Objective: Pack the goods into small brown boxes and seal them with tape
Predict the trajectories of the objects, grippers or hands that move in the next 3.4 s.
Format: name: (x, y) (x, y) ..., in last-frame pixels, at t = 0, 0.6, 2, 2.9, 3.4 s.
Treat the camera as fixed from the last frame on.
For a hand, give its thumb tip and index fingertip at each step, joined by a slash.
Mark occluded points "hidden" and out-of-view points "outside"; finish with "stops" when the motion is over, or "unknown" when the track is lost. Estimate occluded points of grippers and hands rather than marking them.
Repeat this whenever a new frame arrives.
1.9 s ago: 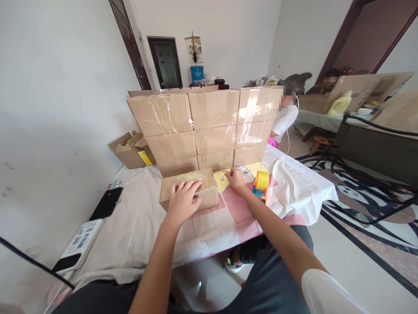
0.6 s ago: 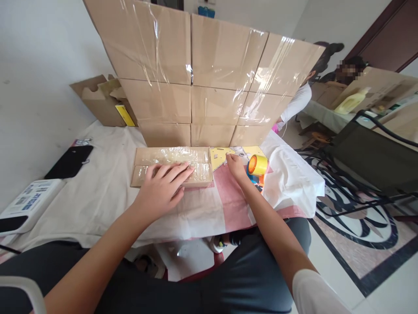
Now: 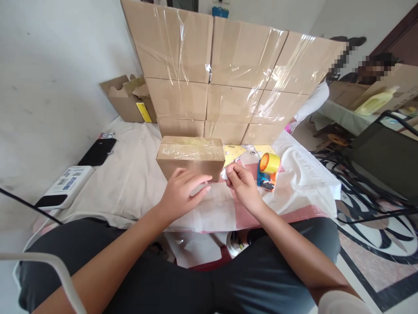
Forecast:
small white label: (224, 174) (208, 183) (231, 162) (223, 163) (220, 166)
white paper scrap: hidden (206, 184) hidden (151, 150) (153, 150)
right hand: (226, 167)/(227, 178) (210, 186)/(210, 175) (230, 162)/(231, 166) (223, 165)/(223, 169) (221, 173)/(215, 163)

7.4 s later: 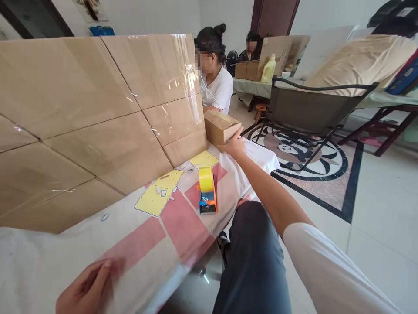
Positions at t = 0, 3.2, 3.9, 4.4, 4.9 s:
small brown cardboard box: (222, 128) (213, 127) stops
small brown cardboard box: hidden (92, 242) outside outside (52, 302)
yellow product carton: hidden outside hidden (25, 313) (33, 301)
left hand: (110, 263)/(115, 264) outside/(3, 251) unknown
right hand: (220, 147)/(241, 131) outside outside (56, 289)/(55, 276) (106, 251)/(104, 246)

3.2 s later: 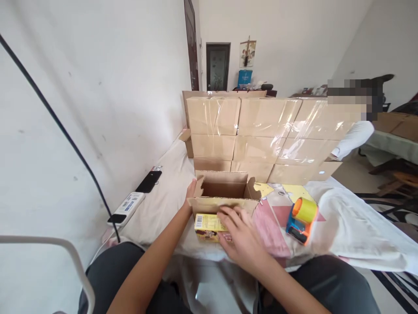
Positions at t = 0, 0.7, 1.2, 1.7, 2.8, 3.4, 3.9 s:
small brown cardboard box: (223, 194) (220, 212) (221, 209) (224, 207) (228, 209) stops
tape dispenser with yellow roll: (302, 219) (302, 219) (302, 219) (302, 219) hidden (285, 216) (281, 230)
yellow product carton: (212, 227) (242, 179) (219, 203) (223, 201) hidden hidden hidden
left hand: (197, 174)/(199, 172) (190, 221)/(194, 211) (188, 207)/(191, 193) (201, 209)/(205, 195) (225, 216)/(224, 198) (222, 212)/(222, 199) (227, 219)/(229, 203)
right hand: (222, 235)/(215, 221) (239, 197)/(237, 176) (227, 203)/(223, 197) (263, 205)/(244, 201) unknown

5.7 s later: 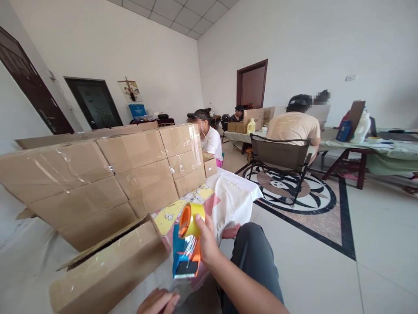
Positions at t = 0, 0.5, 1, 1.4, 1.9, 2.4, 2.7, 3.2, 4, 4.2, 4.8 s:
tape dispenser with yellow roll: (188, 240) (221, 204) (209, 207) stops
strip of clear tape: (181, 286) (165, 277) (152, 269) (142, 263) (125, 227) (122, 239) (122, 236) hidden hidden hidden hidden
small white label: hidden hidden hidden hidden hidden hidden hidden hidden (169, 216) (164, 230) (162, 236)
right hand: (196, 215)/(185, 216) (230, 189)/(223, 192) (210, 196)/(209, 199) (142, 265)/(142, 272) (131, 216)/(138, 222) (129, 235)/(130, 234) (130, 237)/(133, 209) (179, 211)/(175, 211) (171, 216)/(169, 216) (164, 228)/(164, 217) (160, 237)/(164, 227)

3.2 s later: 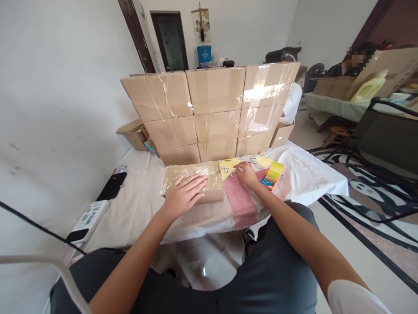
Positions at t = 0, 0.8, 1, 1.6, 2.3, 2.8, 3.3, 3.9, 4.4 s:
small brown cardboard box: (193, 182) (193, 182) (193, 182) (193, 182) (193, 182) (193, 182) (195, 184) (320, 154) (284, 134)
small white label: hidden (228, 170) (226, 179) (224, 183) (220, 181) (220, 183) (228, 187) hidden hidden
left hand: (202, 193)/(209, 182) (203, 193)/(209, 184) (201, 192)/(208, 183) (201, 192)/(208, 183) (201, 190)/(207, 181) (199, 193)/(206, 184) (196, 197)/(207, 189) (226, 216)/(237, 204) (223, 211)/(232, 206)
right hand: (238, 169)/(233, 167) (230, 170)/(228, 169) (227, 177)/(227, 169) (223, 183)/(226, 177) (223, 197)/(217, 180) (225, 205)/(219, 183) (222, 215)/(226, 168) (318, 169)/(360, 161) (280, 143)/(288, 136)

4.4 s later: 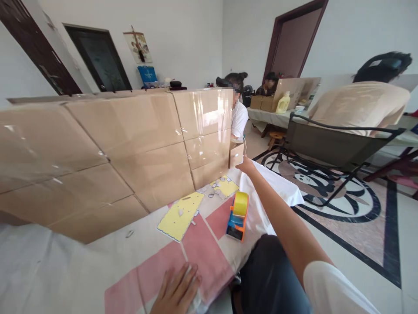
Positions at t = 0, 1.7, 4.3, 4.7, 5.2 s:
blue and white snack bag: hidden (29, 210) (175, 209) hidden (88, 299)
left hand: (185, 295)/(198, 277) outside unknown
right hand: (235, 165)/(241, 155) (32, 220)/(25, 220) (191, 218)/(197, 230) outside (120, 285)/(118, 286)

